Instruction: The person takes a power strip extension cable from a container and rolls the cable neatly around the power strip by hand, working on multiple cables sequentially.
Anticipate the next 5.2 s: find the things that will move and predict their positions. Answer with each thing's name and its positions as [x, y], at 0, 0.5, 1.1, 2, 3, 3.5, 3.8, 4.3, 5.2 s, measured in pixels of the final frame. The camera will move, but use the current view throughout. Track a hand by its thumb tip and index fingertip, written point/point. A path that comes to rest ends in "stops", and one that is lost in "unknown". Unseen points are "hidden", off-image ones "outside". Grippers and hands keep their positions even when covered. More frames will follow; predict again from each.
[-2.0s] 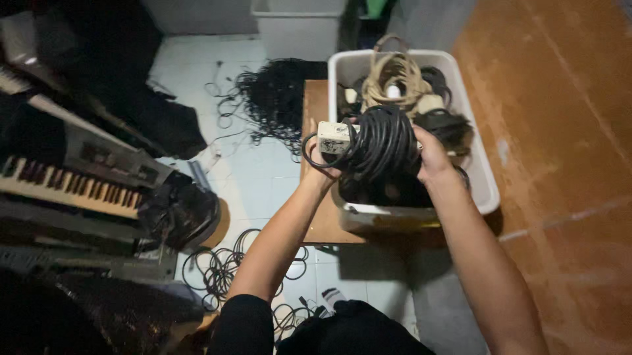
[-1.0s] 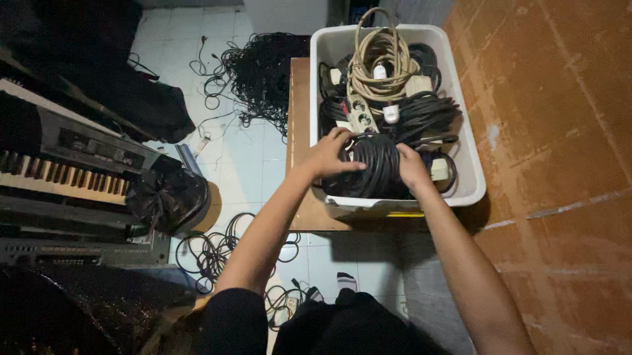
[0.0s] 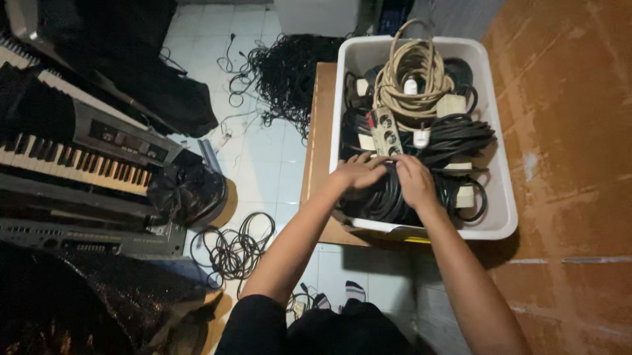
power strip bundled in a thick black cable coil: [381, 195] [382, 189] [354, 197] hidden hidden hidden hidden hidden hidden
cream three-socket power strip with long black cable: [296, 311] [296, 311] [296, 311] [296, 311] [296, 311] [296, 311] [296, 311] [272, 342] [253, 348]
left hand: [387, 171]/[385, 156] [383, 166]/[380, 150] [321, 159]/[311, 136] [118, 336]/[86, 334] [232, 351]/[207, 346] [275, 347]/[268, 337] [271, 346]/[263, 335] [259, 335]/[254, 334] [259, 338]/[258, 336]
right hand: [399, 163]/[395, 158] [395, 162]/[391, 155] [322, 159]/[322, 141] [143, 307]/[125, 290] [229, 343]/[211, 334] [242, 339]/[224, 335] [242, 337]/[224, 333] [243, 336]/[228, 331] [245, 338]/[232, 332]

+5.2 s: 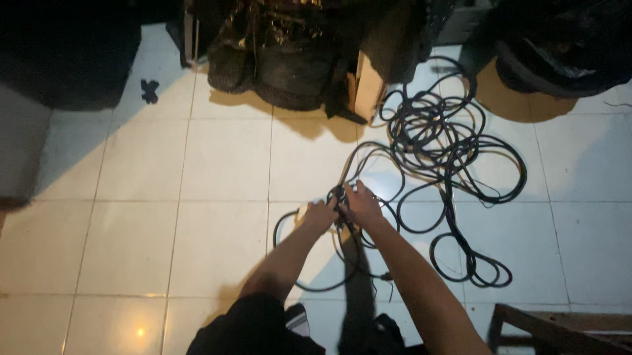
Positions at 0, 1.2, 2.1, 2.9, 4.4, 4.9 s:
cream three-socket power strip with long black cable: [318, 214] [344, 81] hidden hidden hidden hidden
left hand: [331, 222]/[333, 219] [330, 169]/[343, 146] [434, 20]/outside outside/[593, 74] outside [485, 139]/[472, 125]
right hand: [338, 206]/[346, 183] [359, 184]/[372, 145] outside unknown

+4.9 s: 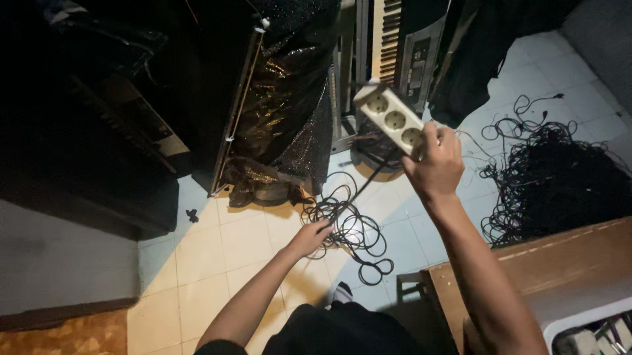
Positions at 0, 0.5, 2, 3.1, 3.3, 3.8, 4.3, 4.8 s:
cream three-socket power strip with long black cable: [394, 119] [381, 160] [386, 73] [352, 202] [358, 194] [374, 127] [413, 102] [405, 145]
left hand: [332, 228]/[332, 223] [345, 203]/[346, 195] [336, 214]/[339, 212] [334, 124]/[333, 121] [327, 130]/[326, 129] [356, 193]/[353, 203] [328, 215]/[327, 213] [328, 167]/[331, 156]
right hand: [407, 157]/[424, 126] [409, 173]/[407, 153] [397, 123]/[422, 86] [390, 219]/[380, 184] [389, 216]/[380, 175] [385, 170]/[401, 136] [414, 139]/[441, 117] [416, 171]/[432, 146]

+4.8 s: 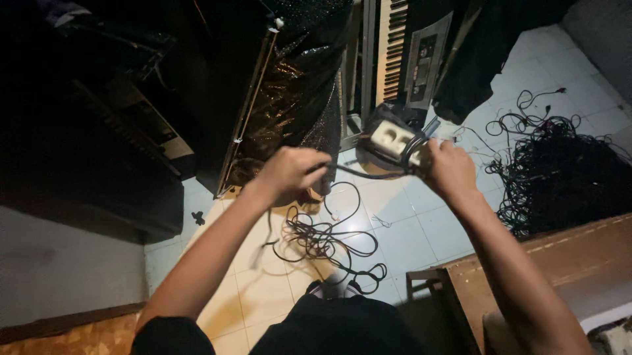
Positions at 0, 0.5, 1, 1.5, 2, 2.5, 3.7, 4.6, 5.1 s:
cream three-socket power strip with long black cable: [403, 145] [366, 214] [395, 139] [429, 99] [380, 175] [366, 221] [413, 109] [369, 217] [365, 166]
left hand: [326, 168]/[329, 158] [331, 135]/[337, 127] [367, 178]/[368, 180] [356, 227]/[354, 223] [339, 188]/[349, 180] [349, 171]/[352, 166] [337, 213]/[341, 204] [358, 169]/[365, 161] [358, 178]/[357, 177]
right hand: [415, 170]/[431, 145] [396, 226]/[385, 194] [416, 173]/[411, 151] [430, 139]/[456, 116] [397, 198]/[399, 163] [405, 229]/[382, 202] [415, 146]/[435, 128] [404, 223]/[385, 205] [391, 182]/[385, 156]

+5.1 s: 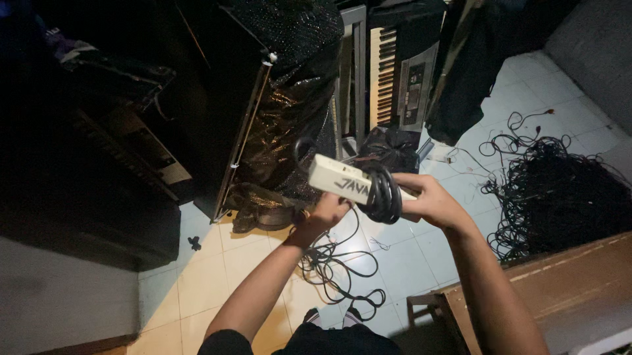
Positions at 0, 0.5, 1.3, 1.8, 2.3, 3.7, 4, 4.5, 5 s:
cream three-socket power strip with long black cable: [361, 188] [399, 113] [391, 178] [369, 223] [357, 168] [392, 181] [375, 241] [354, 182] [357, 140]
left hand: [354, 200]/[353, 199] [342, 227]/[343, 230] [342, 203]/[344, 194] [356, 191]/[361, 186] [355, 200]/[356, 207] [356, 182]/[351, 188] [346, 164]/[341, 166] [347, 184]/[349, 188] [353, 232]/[353, 238]
right hand: [387, 204]/[380, 178] [413, 154]/[428, 123] [408, 203]/[418, 177] [395, 235]/[382, 205] [378, 185]/[375, 163] [411, 189]/[410, 170] [415, 243]/[391, 216] [383, 196]/[371, 177] [384, 177]/[380, 158]

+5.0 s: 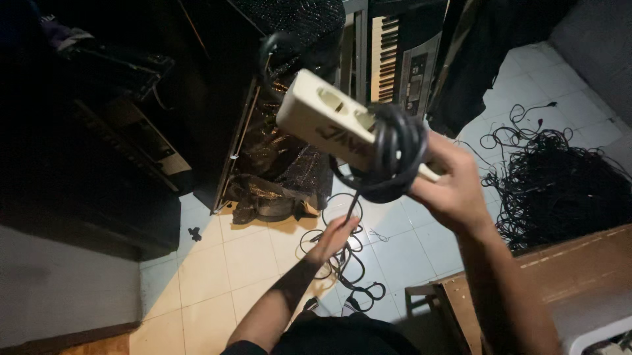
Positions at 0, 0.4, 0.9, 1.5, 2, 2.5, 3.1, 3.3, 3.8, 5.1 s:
cream three-socket power strip with long black cable: [360, 135] [390, 103] [398, 115] [407, 114] [410, 127] [371, 185] [360, 187] [347, 180] [371, 139] [408, 120]
left hand: [354, 225]/[354, 231] [343, 237]/[341, 244] [341, 228]/[336, 230] [365, 268]/[351, 268] [346, 246]/[341, 247] [327, 155]/[325, 160] [342, 187]/[343, 188] [354, 192]/[357, 191] [352, 235]/[349, 234] [396, 221]/[383, 189]
right hand: [388, 175]/[384, 154] [405, 139]/[427, 111] [412, 153]/[428, 117] [420, 137]/[424, 129] [415, 155]/[433, 138] [391, 196]/[394, 173] [393, 192]/[383, 175] [386, 188]/[375, 170] [424, 167]/[415, 136] [478, 161]/[469, 151]

